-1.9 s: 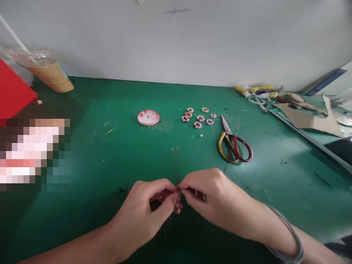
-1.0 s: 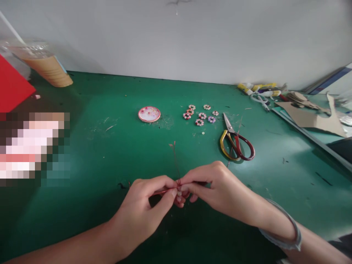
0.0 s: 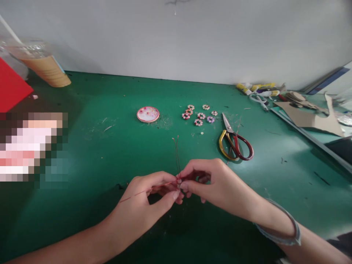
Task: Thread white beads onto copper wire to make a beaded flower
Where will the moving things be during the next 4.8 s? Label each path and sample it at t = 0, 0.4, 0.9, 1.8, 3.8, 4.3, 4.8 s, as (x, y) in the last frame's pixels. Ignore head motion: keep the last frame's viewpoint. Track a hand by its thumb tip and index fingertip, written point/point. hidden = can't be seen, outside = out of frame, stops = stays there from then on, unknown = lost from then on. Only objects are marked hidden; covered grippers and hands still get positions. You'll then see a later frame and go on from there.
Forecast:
copper wire strung with white beads: (179, 186) (179, 188) (179, 187) (178, 186) hidden (141, 189) (125, 180)
right hand: (182, 185)/(178, 186) (184, 187)/(179, 188) (185, 188)/(177, 187) (185, 186)/(177, 186) (185, 160)/(197, 173) (171, 175)/(192, 199) (207, 142)/(216, 173)

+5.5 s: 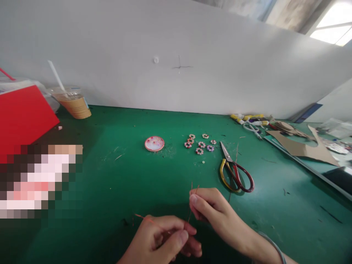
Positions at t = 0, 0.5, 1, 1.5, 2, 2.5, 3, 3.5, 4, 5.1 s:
copper wire strung with white beads: (188, 224) (183, 236) (181, 232) (182, 222) (182, 216) (183, 218) (184, 219) (176, 214) (205, 260) (195, 214)
left hand: (191, 225)/(197, 237) (193, 241)/(197, 250) (190, 236)/(192, 263) (182, 222)/(185, 235) (183, 214)/(193, 229) (189, 221)/(197, 233) (188, 221)/(194, 237) (182, 215)/(186, 228) (200, 236)/(206, 233) (195, 213)/(200, 238)
right hand: (189, 192)/(201, 220) (195, 188)/(206, 216) (188, 232)/(185, 235) (186, 224)/(184, 224) (184, 210)/(187, 212) (184, 211)/(188, 215) (178, 218)/(185, 227) (189, 193)/(189, 206) (200, 201)/(206, 213) (195, 207)/(194, 216)

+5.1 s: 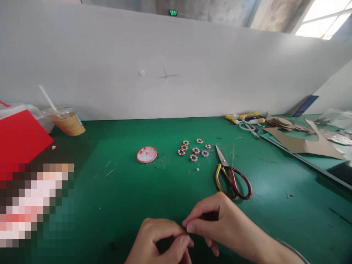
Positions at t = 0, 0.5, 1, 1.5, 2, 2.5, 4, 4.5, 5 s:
copper wire strung with white beads: (186, 233) (189, 232) (189, 236) (188, 238) (189, 241) (189, 239) (184, 236) (183, 237) outside
small white bead: (198, 169) (198, 169) (198, 169) (198, 169) (198, 169) hidden (186, 231) (185, 232) (190, 220)
left hand: (186, 232)/(192, 262) (191, 231)/(195, 255) (193, 236)/(202, 260) (195, 238)/outside (190, 240)/outside (190, 238)/outside (191, 235)/(198, 262) (191, 233)/(197, 263) (190, 230)/(192, 238)
right hand: (184, 226)/(184, 236) (187, 230)/(189, 232) (189, 233)/(190, 236) (190, 236)/(187, 244) (204, 169)/(197, 168) (201, 174)/(195, 178) (184, 232)/(184, 234) (186, 233)/(186, 235) (188, 222)/(187, 217)

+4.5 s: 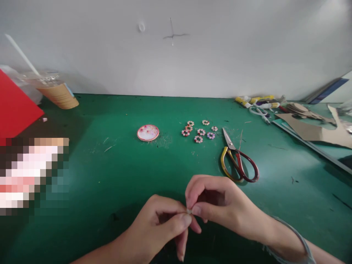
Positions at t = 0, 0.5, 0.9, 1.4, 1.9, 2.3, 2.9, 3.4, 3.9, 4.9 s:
copper wire strung with white beads: (185, 214) (153, 260) (157, 255) (156, 252) (156, 253) (156, 250) (151, 254) stops
small white bead: (189, 211) (195, 200) (195, 202) (190, 204) (189, 207) (189, 212) (194, 202) (192, 205) (193, 202) (193, 202)
left hand: (195, 212)/(199, 239) (194, 209)/(195, 216) (197, 211)/(190, 216) (192, 207)/(185, 216) (192, 206)/(185, 217) (193, 211)/(185, 218) (194, 203)/(185, 209) (190, 197)/(187, 208) (188, 193)/(185, 204) (190, 195)/(186, 204)
right hand: (190, 213)/(191, 214) (193, 202)/(192, 197) (194, 205)/(191, 201) (190, 205)/(186, 200) (189, 205)/(185, 207) (189, 206)/(187, 212) (193, 200)/(192, 200) (195, 205)/(194, 209) (197, 200)/(196, 203) (198, 203)/(196, 205)

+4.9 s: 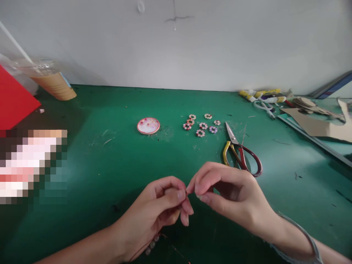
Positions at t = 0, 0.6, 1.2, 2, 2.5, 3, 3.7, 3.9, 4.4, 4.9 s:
copper wire strung with white beads: (152, 245) (161, 247) (167, 250) (166, 255) (164, 255) (162, 253) (163, 254) (163, 255) (161, 249) (158, 246)
small white bead: (198, 195) (197, 197) (198, 196) (192, 206) (190, 205) (190, 201) (186, 201) (187, 200) (186, 196) (189, 198)
left hand: (191, 188)/(187, 197) (188, 190)/(188, 199) (187, 192)/(188, 205) (191, 204)/(192, 213) (190, 205)/(191, 211) (189, 199)/(187, 205) (186, 200)/(184, 198) (187, 202)/(183, 198) (182, 203)/(182, 193) (187, 199)/(182, 195)
right hand: (200, 196)/(199, 198) (199, 198)/(198, 200) (201, 196)/(200, 199) (192, 202)/(189, 207) (190, 200)/(188, 205) (192, 198)/(189, 204) (187, 204)/(189, 207) (184, 205)/(191, 206) (186, 198)/(191, 203) (189, 198)/(187, 199)

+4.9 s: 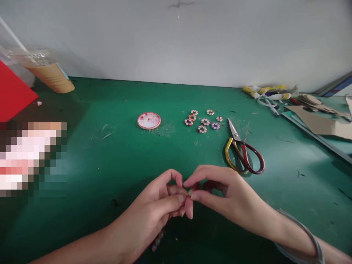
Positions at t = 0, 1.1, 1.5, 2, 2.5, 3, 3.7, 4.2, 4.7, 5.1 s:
copper wire strung with white beads: (158, 241) (153, 245) (153, 246) (157, 243) (166, 237) (183, 185) (183, 184) (181, 186) (184, 190) (183, 192)
small white bead: (190, 193) (191, 197) (190, 194) (194, 191) (194, 188) (210, 155) (194, 173) (187, 181) (191, 183) (191, 190)
left hand: (188, 195)/(184, 190) (190, 196)/(181, 195) (190, 194)/(190, 189) (191, 200)/(197, 209) (189, 190)/(199, 196) (191, 184)/(196, 195) (189, 183)/(199, 192) (190, 186)/(200, 199) (197, 191)/(200, 196) (195, 192)/(198, 204)
right hand: (190, 193)/(188, 194) (193, 196)/(189, 199) (190, 190)/(198, 202) (195, 189)/(191, 193) (196, 181)/(197, 187) (211, 149)/(212, 156) (194, 169)/(197, 173) (183, 179)/(191, 184) (194, 171)/(193, 174) (190, 184)/(188, 187)

